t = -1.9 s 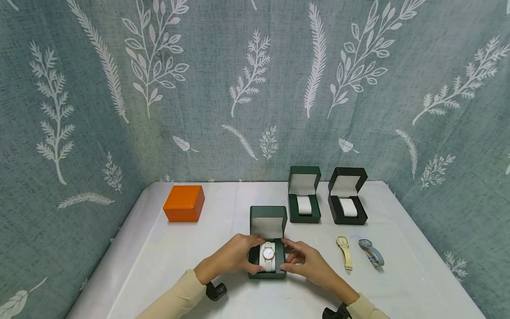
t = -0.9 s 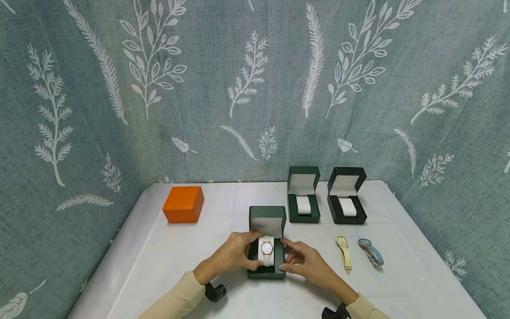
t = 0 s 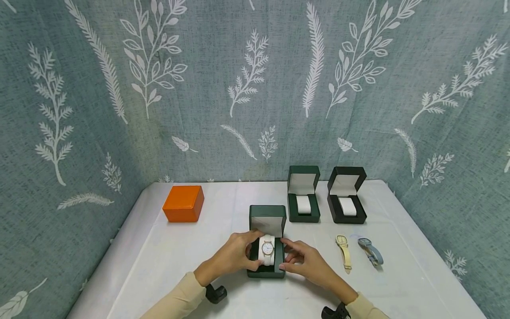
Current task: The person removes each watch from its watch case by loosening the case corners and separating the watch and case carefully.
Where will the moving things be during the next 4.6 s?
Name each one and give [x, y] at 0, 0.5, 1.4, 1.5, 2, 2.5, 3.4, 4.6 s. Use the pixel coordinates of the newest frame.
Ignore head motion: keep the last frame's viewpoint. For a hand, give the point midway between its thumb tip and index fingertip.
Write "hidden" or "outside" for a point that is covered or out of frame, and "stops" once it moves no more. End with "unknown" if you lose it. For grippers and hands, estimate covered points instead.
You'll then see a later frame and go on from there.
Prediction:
right hand: [274, 250] [274, 251] [274, 250] [274, 251] [274, 250] [268, 245] [266, 245] [262, 248]

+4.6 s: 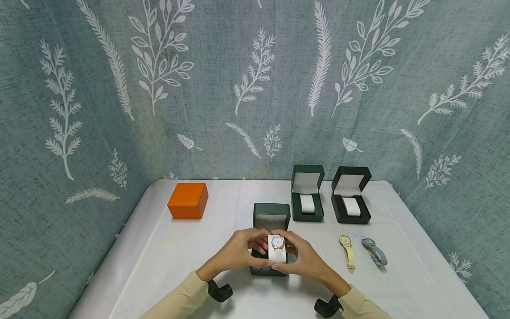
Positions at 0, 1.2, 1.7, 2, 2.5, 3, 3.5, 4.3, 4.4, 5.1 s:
white-strap round watch: [277, 243] [279, 242] [283, 243] [283, 242] [283, 242] [284, 241] [289, 239] [311, 244] [313, 244] [316, 246]
right hand: [266, 246] [268, 245] [270, 248] [270, 245] [270, 245] [272, 244] [278, 242] [300, 246] [302, 246] [305, 245]

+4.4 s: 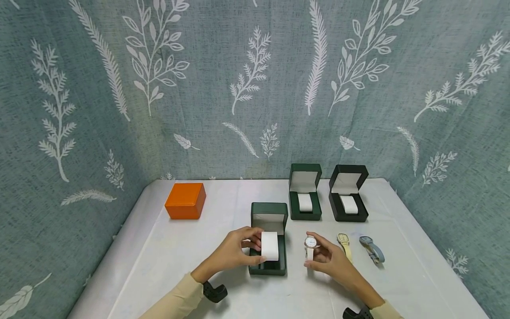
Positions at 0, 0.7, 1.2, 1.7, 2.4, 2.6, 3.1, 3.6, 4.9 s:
right hand: [299, 245] [303, 244] [306, 239] [307, 236] [309, 236] [308, 238] [308, 241] [308, 237] [279, 243]

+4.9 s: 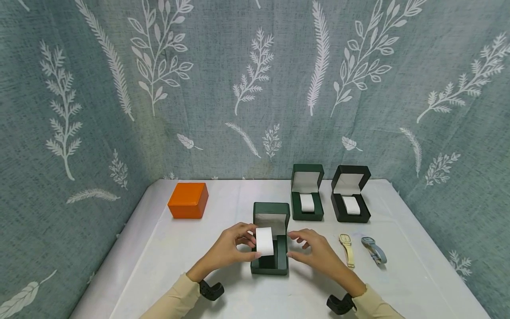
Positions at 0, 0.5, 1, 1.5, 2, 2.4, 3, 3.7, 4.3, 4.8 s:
white watch cushion: [265, 241] [264, 242] [264, 243] [268, 246] [270, 247] stops
left hand: [253, 240] [253, 241] [253, 241] [258, 244] [258, 244] [259, 245] [261, 247] [261, 247] [249, 244] [249, 249]
right hand: [281, 243] [277, 245] [275, 246] [275, 248] [275, 248] [275, 248] [275, 247] [276, 247] [277, 249] [277, 255]

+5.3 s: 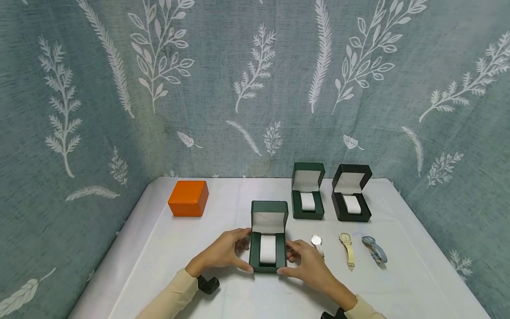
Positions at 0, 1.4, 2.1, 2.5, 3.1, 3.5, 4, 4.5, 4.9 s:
green watch box: [269, 237] [260, 196] [261, 192] stops
white watch cushion: [268, 249] [260, 208] [261, 202] stops
left hand: [247, 247] [243, 207] [243, 201] [243, 202] [238, 214] [244, 231] [249, 246] [245, 244] [223, 226]
right hand: [274, 254] [266, 210] [265, 205] [265, 205] [267, 211] [272, 231] [278, 246] [275, 247] [268, 241]

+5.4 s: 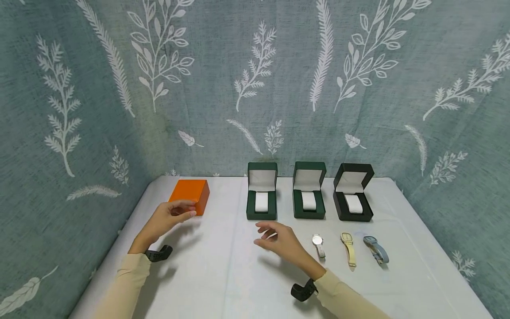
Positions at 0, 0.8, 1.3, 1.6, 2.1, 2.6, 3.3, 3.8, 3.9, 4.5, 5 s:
orange box: [190, 196] [190, 196] [190, 196] [190, 196] [190, 198] [190, 199] [190, 202] [190, 205] [191, 206] [200, 211] [212, 218]
left hand: [189, 209] [165, 199] [168, 201] [169, 199] [170, 197] [172, 197] [172, 201] [171, 204] [172, 204] [181, 209] [192, 215]
right hand: [249, 232] [220, 219] [207, 213] [202, 209] [196, 208] [197, 210] [197, 209] [198, 210] [198, 211] [208, 217] [220, 224]

